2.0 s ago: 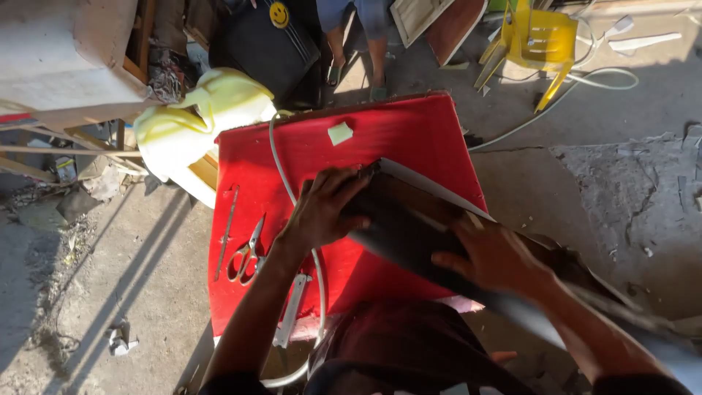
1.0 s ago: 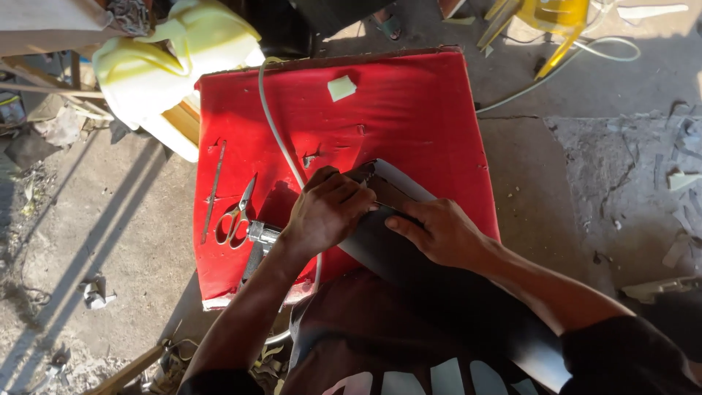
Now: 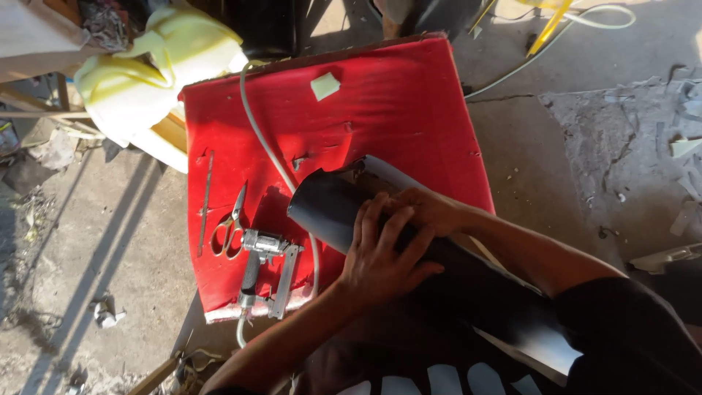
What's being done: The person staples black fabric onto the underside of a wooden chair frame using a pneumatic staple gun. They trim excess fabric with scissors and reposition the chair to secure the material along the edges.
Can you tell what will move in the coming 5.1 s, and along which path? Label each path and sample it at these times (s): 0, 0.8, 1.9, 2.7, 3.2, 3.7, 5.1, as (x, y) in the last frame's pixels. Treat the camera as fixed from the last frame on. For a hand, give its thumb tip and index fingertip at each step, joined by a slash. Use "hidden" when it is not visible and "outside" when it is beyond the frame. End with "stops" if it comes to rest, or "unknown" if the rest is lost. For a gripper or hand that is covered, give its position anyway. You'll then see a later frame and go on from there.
wooden chair seat frame with black fabric: (439, 258) (426, 255) (467, 224) (466, 234) (466, 235) (466, 234) (516, 214)
pneumatic staple gun: (269, 272) (269, 272) (270, 263) (302, 291) (339, 277) (345, 281) (333, 282)
left hand: (444, 265)/(429, 227) (381, 294)/(378, 269) (292, 279)/(254, 269) (311, 317)/(308, 318) (337, 317)/(335, 323) (344, 317)/(341, 323) (467, 156)/(458, 155)
right hand: (382, 197)/(386, 222) (380, 217)/(408, 227) (339, 248)/(355, 249) (351, 242)/(360, 249) (354, 242)/(359, 250) (359, 244)/(363, 250) (471, 171)/(480, 187)

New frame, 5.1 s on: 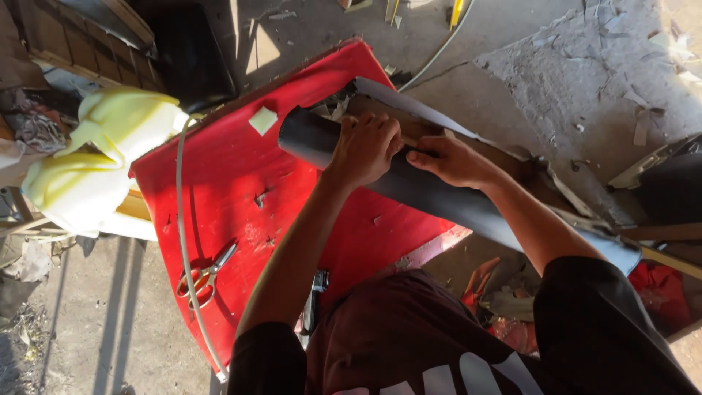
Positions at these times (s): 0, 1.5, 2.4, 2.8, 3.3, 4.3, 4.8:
wooden chair seat frame with black fabric: (461, 181) (428, 200) (426, 202) (426, 201) (430, 193) (430, 198) (408, 197)
pneumatic staple gun: (315, 298) (292, 290) (337, 290) (353, 293) (330, 314) (250, 291) (250, 291)
left hand: (400, 142)/(392, 144) (310, 311)/(297, 306) (342, 322)/(336, 320) (361, 322)/(352, 316) (341, 339)/(331, 337) (271, 232)/(269, 215) (282, 242)/(276, 232)
right hand: (407, 155)/(423, 166) (351, 258)/(355, 244) (350, 252)/(350, 252) (366, 225)/(357, 224) (375, 233)/(372, 227) (349, 219)/(336, 178) (295, 241)/(301, 233)

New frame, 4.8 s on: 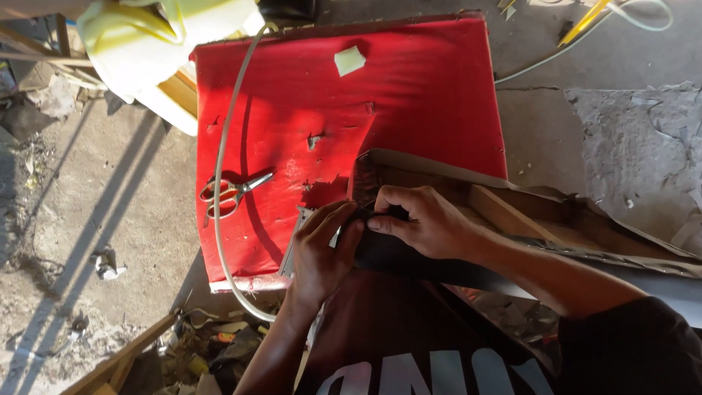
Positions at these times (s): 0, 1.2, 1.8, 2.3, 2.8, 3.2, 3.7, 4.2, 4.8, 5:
wooden chair seat frame with black fabric: (516, 236) (495, 247) (490, 240) (491, 238) (490, 240) stops
pneumatic staple gun: (294, 244) (294, 244) (308, 238) (308, 257) (316, 238) (326, 246) (342, 264) (338, 268) (306, 244) (306, 241)
left hand: (358, 220)/(357, 207) (334, 191)/(332, 193) (324, 244)/(315, 228) (298, 288)/(297, 268) (309, 273)/(305, 277) (316, 280)/(311, 279) (337, 289)/(326, 282) (331, 293)/(322, 282) (291, 264)/(284, 266) (289, 257)/(281, 261)
right hand: (369, 223)/(376, 216) (345, 201)/(351, 209) (342, 216)/(345, 197) (338, 216)/(341, 200) (339, 213)/(341, 201) (340, 209)/(342, 200) (339, 209)/(342, 201) (339, 209)/(341, 202) (347, 217)/(348, 214) (346, 215)/(349, 212)

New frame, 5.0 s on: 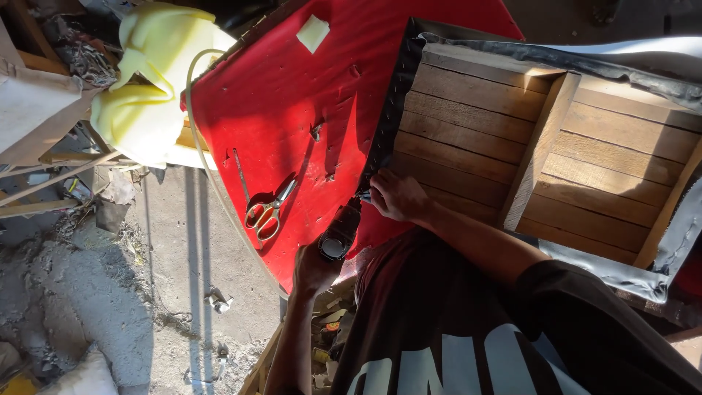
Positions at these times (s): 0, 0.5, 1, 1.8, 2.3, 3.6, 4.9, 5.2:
pneumatic staple gun: (340, 233) (341, 214) (334, 229) (334, 217) (325, 220) (339, 240) (329, 238) (329, 238)
gold-handled scissors: (269, 211) (269, 211) (269, 211) (269, 211) (269, 211) (269, 211) (342, 203) (359, 202)
left hand: (335, 251)/(330, 258) (331, 236)/(330, 235) (327, 254)/(326, 254) (324, 233)/(323, 231) (313, 241)/(312, 243) (347, 254)/(331, 241) (330, 200)/(326, 191) (339, 188)/(349, 186)
right hand: (371, 190)/(373, 186) (374, 191)/(374, 189) (374, 193)/(378, 192) (372, 189)/(377, 189) (370, 191)/(373, 190) (384, 180)/(382, 185) (406, 215)/(408, 219) (405, 219)/(407, 220)

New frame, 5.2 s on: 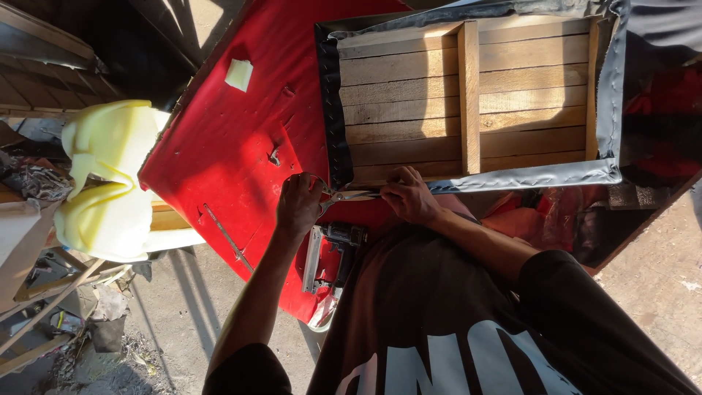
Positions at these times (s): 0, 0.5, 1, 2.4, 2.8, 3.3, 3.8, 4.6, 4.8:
wooden chair seat frame with black fabric: (468, 99) (470, 100) (466, 99) (471, 95) (468, 98) (466, 101) (467, 104) (463, 96) (461, 83)
gold-handled scissors: (335, 197) (339, 200) (348, 203) (383, 205) (336, 227) (336, 209) (342, 204) (347, 184) (342, 172)
left hand: (312, 193)/(319, 187) (314, 207)/(317, 195) (323, 211)/(324, 201) (381, 212)/(365, 216) (341, 245)/(330, 242) (335, 218)/(308, 215) (346, 220)/(328, 225) (356, 205)/(334, 207) (355, 206)/(332, 204)
right hand: (380, 195)/(383, 195) (381, 193)/(384, 195) (382, 194)/(381, 195) (389, 195)/(390, 193) (358, 198)/(345, 180) (344, 197)/(339, 198) (345, 198)/(339, 204) (345, 197)/(340, 201) (341, 187)/(341, 194)

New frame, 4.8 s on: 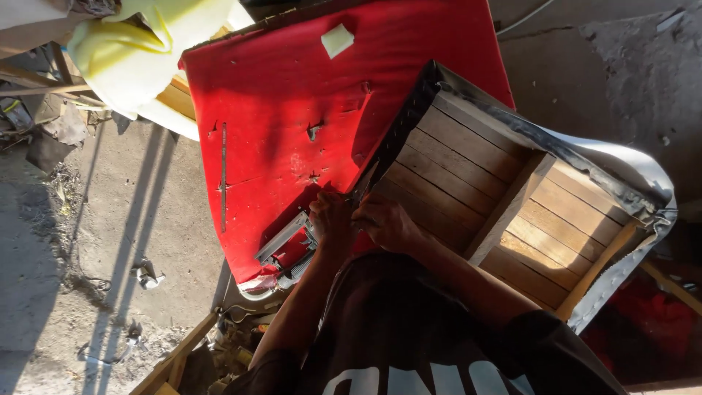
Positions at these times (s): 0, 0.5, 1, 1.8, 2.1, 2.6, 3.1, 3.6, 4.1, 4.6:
wooden chair seat frame with black fabric: (509, 208) (526, 209) (526, 209) (526, 209) (526, 209) (523, 214) (510, 210) (483, 188) (450, 215) (438, 221)
gold-handled scissors: (360, 189) (377, 159) (395, 118) (391, 106) (315, 183) (303, 210) (360, 256) (382, 338) (402, 348) (409, 354)
strip of black fabric: hidden (384, 186) (424, 181) (458, 211) (689, 308) hidden hidden hidden hidden hidden
left hand: (348, 223)/(331, 208) (367, 169)/(358, 175) (372, 131)/(370, 124) (376, 114)/(371, 106) (320, 188)/(313, 197) (317, 219)/(301, 217) (365, 263)/(357, 264) (406, 358)/(402, 340) (413, 377)/(422, 351) (418, 384)/(434, 367)
right hand: (354, 216)/(351, 222) (351, 238)/(353, 243) (407, 269)/(385, 265) (533, 256)/(536, 246) (686, 377)/outside (578, 338)/(568, 333) (499, 356)/(490, 348) (412, 315)/(408, 312) (401, 290)/(411, 293) (418, 297)/(418, 291)

